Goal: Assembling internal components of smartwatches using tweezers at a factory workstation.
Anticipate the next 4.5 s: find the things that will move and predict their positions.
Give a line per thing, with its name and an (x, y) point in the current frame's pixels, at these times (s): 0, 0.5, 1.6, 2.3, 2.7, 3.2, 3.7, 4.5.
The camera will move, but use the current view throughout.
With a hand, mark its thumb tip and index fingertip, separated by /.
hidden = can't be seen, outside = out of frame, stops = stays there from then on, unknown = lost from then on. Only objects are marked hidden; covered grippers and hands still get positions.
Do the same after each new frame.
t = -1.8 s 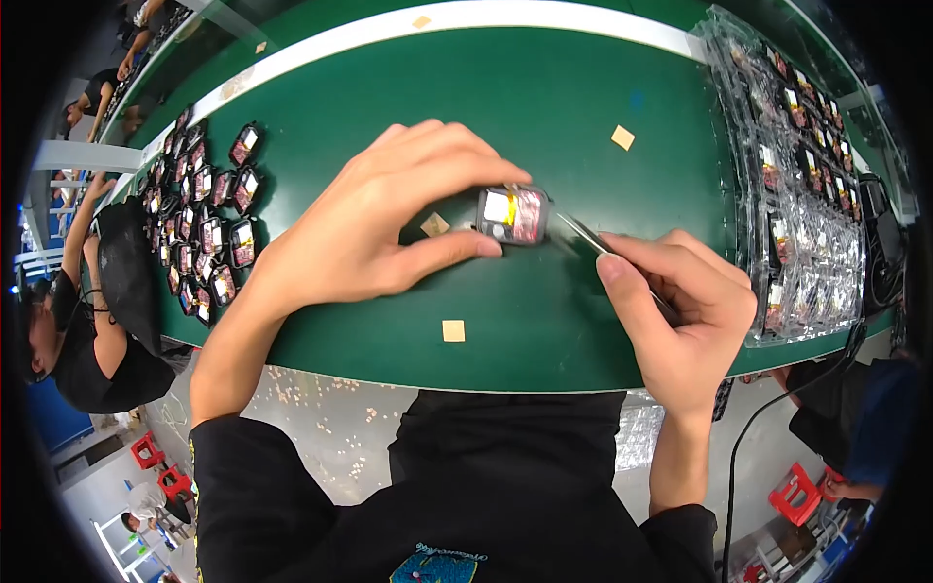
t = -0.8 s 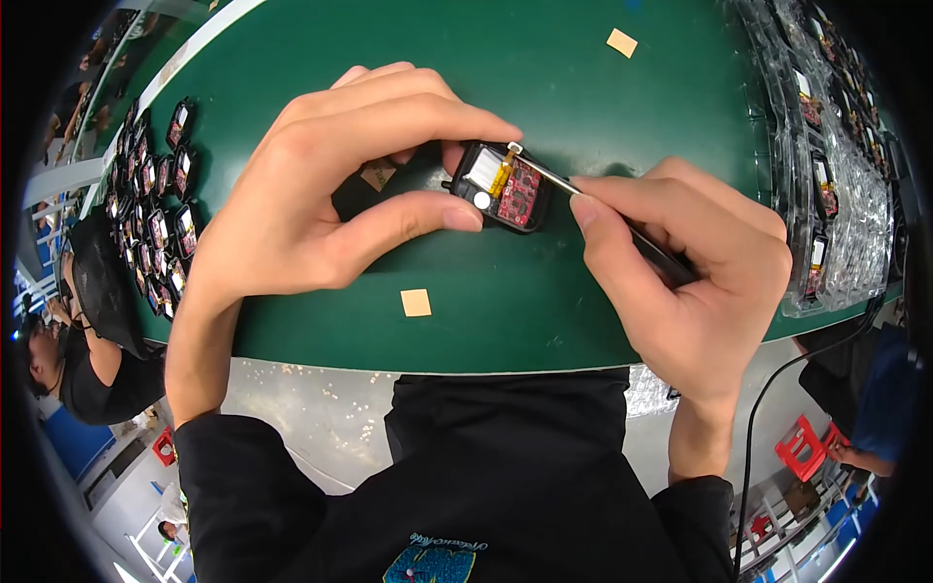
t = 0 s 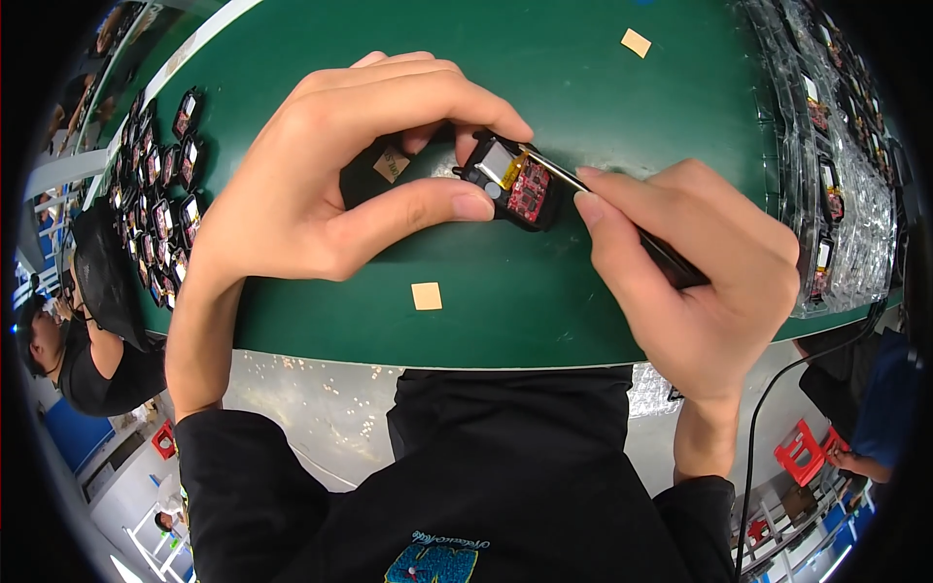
metal tweezers: (612, 213) (610, 217) (610, 221) (612, 227) (607, 235) (654, 201) (604, 193) (621, 204)
open black smartwatch case: (513, 182) (502, 188) (503, 192) (506, 195) (500, 201) (512, 169) hidden (891, 214)
left hand: (456, 231)/(503, 132) (445, 229)/(506, 143) (444, 237)/(500, 150) (455, 238)/(488, 154) (444, 243)/(486, 156) (476, 216)/(513, 120) unknown
right hand: (608, 204)/(601, 170) (597, 218)/(588, 192) (602, 217)/(589, 193) (601, 225)/(593, 199) (602, 228)/(589, 205) (638, 194)/(643, 178) (599, 192)/(595, 167) (611, 204)/(611, 177)

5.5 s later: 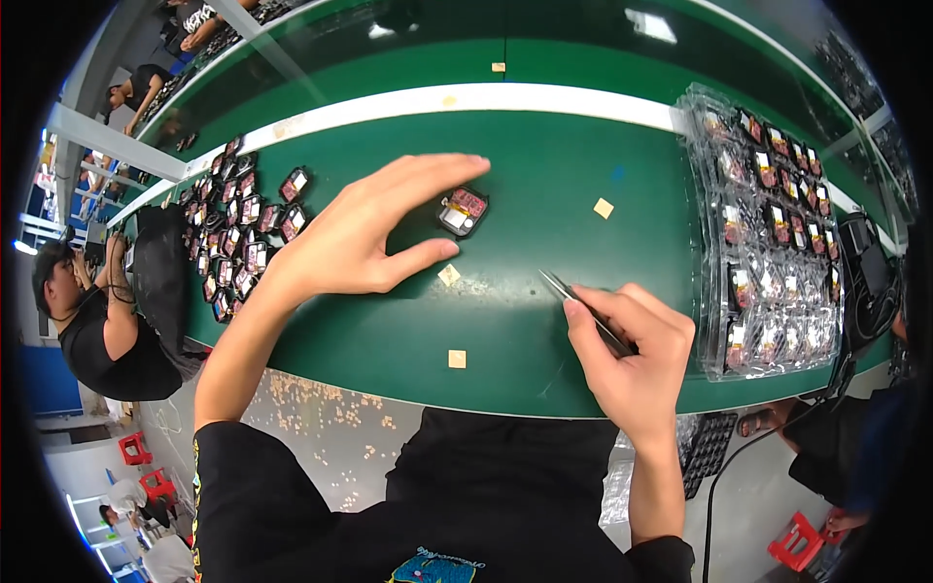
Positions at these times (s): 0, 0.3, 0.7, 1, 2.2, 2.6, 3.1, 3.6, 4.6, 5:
metal tweezers: (585, 310) (586, 316) (586, 319) (584, 326) (575, 316) (573, 315) (574, 315) (570, 315) (571, 326) (587, 311)
open black smartwatch case: (462, 211) (465, 214) (472, 225) (507, 292) (514, 290) (513, 289) (512, 289) (513, 290) (502, 299) (498, 296)
left hand: (447, 248)/(477, 172) (456, 252)/(448, 191) (457, 251)/(464, 195) (482, 323)/(507, 263) (481, 323)/(503, 259) (482, 320)/(504, 259) (480, 322)/(504, 259) (482, 322)/(507, 259) (471, 331)/(502, 274) (480, 313)/(507, 265)
right hand: (575, 306)/(580, 291) (576, 310)/(581, 294) (577, 314)/(582, 298) (578, 318)/(574, 303) (573, 313)/(566, 292) (571, 309)/(564, 292) (571, 312)/(563, 294) (571, 314)/(562, 290) (565, 321)/(559, 306) (579, 301)/(580, 291)

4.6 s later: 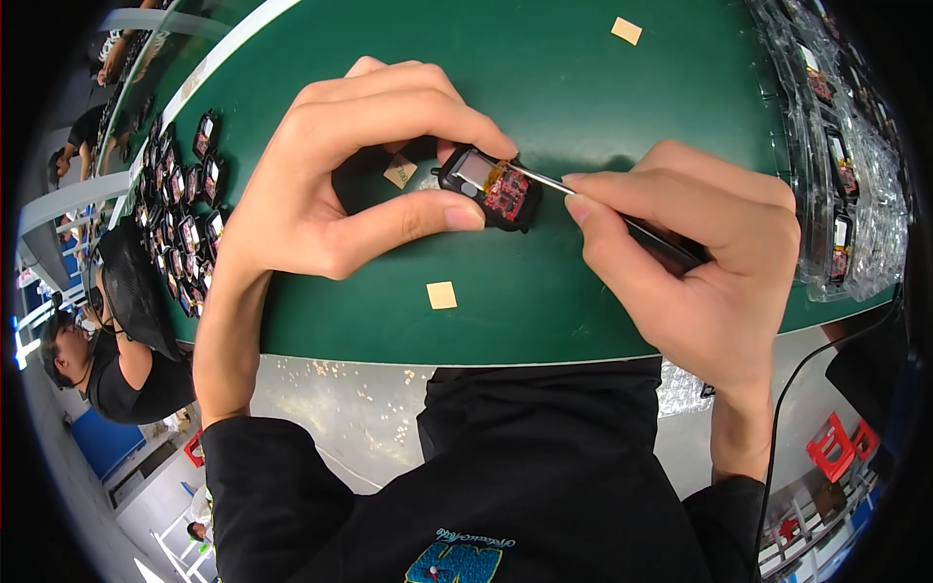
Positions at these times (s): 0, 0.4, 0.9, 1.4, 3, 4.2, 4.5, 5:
metal tweezers: (609, 214) (633, 189) (594, 158) (586, 173) (639, 179) (627, 207) stops
open black smartwatch case: (490, 188) (485, 184) hidden (908, 253) (908, 253) hidden hidden hidden
open black smartwatch case: hidden hidden hidden hidden (426, 73) (510, 181) (510, 181) (511, 173)
left hand: (451, 246)/(483, 149) (465, 215)/(488, 134) unknown
right hand: (597, 206)/(584, 184) (618, 174)/(618, 156) (601, 169)/(586, 140) (584, 173)/(576, 154) (617, 166)/(621, 143) (619, 202)/(616, 180) (602, 198)/(596, 176) (606, 195)/(595, 159)

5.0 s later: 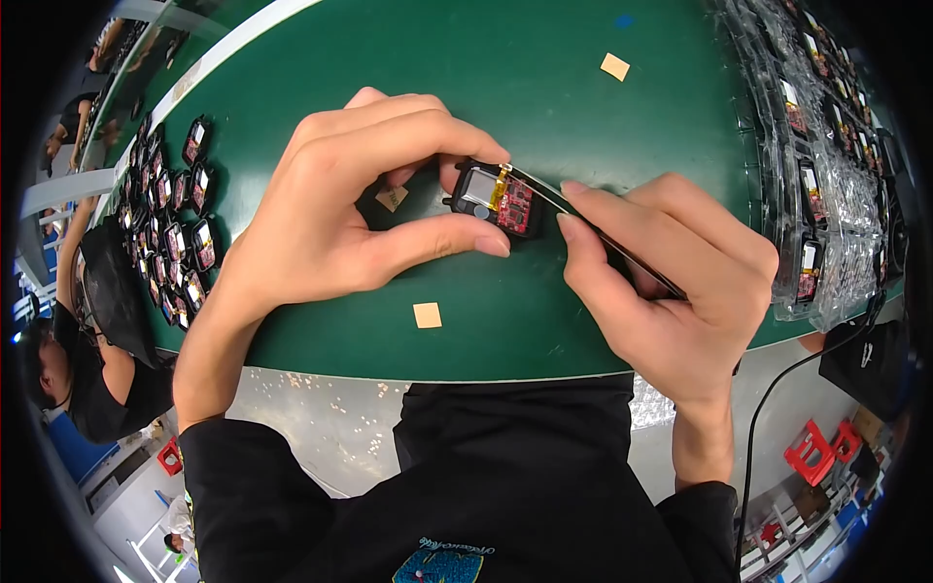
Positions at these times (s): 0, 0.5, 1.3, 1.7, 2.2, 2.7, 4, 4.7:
metal tweezers: (598, 233) (594, 235) (592, 240) (591, 242) (585, 251) (582, 237) (588, 218) (630, 176)
open black smartwatch case: (496, 198) (484, 214) (480, 221) (478, 220) (481, 223) (466, 216) (885, 230) (885, 230)
left hand: (473, 264)/(489, 160) (446, 282)/(479, 170) (443, 286)/(473, 183) (441, 283)/(471, 183) (450, 283)/(480, 187) (460, 272)/(486, 188) (746, 3)/outside outside
right hand: (584, 221)/(576, 189) (583, 233)/(569, 211) (583, 240)/(568, 218) (577, 237)/(562, 216) (575, 245)/(561, 225) (579, 232)/(575, 210) (577, 214)/(573, 192) (621, 186)/(623, 168)

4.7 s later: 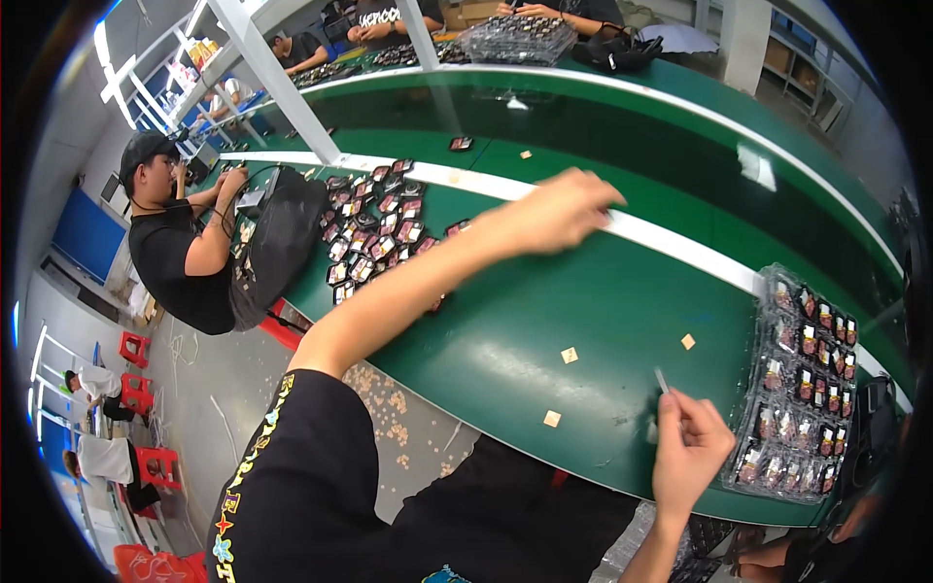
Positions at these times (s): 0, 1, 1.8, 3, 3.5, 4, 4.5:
metal tweezers: (669, 396) (651, 416) (650, 412) (644, 418) (643, 423) (641, 422) (654, 421)
open black smartwatch case: hidden (613, 375) (608, 383) (602, 384) (604, 391) (602, 390) (593, 389)
left hand: (595, 222)/(611, 201) (586, 395)/(625, 357) (580, 410)/(616, 360) (572, 401)/(606, 363) (580, 409)/(603, 370) (578, 412)/(601, 370) (561, 407)/(602, 367)
right hand: (662, 400)/(667, 391) (645, 409)/(651, 397) (645, 414)/(648, 397) (637, 417)/(639, 401) (639, 422)/(640, 406) (637, 423)/(636, 406) (646, 418)/(649, 406)

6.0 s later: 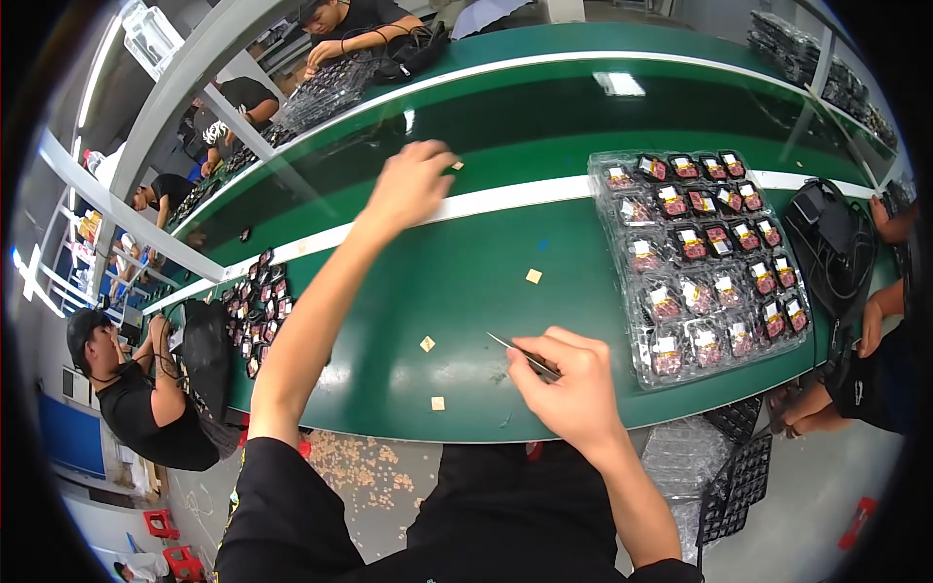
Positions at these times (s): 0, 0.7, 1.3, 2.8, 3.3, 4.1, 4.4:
open black smartwatch case: hidden (459, 301) (467, 312) (488, 350) (484, 347) (479, 355) (478, 356)
left hand: (449, 179)/(456, 163) (437, 319)/(466, 266) (459, 334)/(468, 291) (470, 382)/(489, 328) (471, 382)/(487, 323) (461, 390)/(484, 336) (461, 391)/(478, 341)
right hand: (516, 354)/(516, 342) (531, 346)/(534, 337) (533, 349)/(535, 338) (532, 360)/(528, 349) (530, 360)/(524, 340) (527, 366)/(519, 353) (526, 367)/(517, 354)

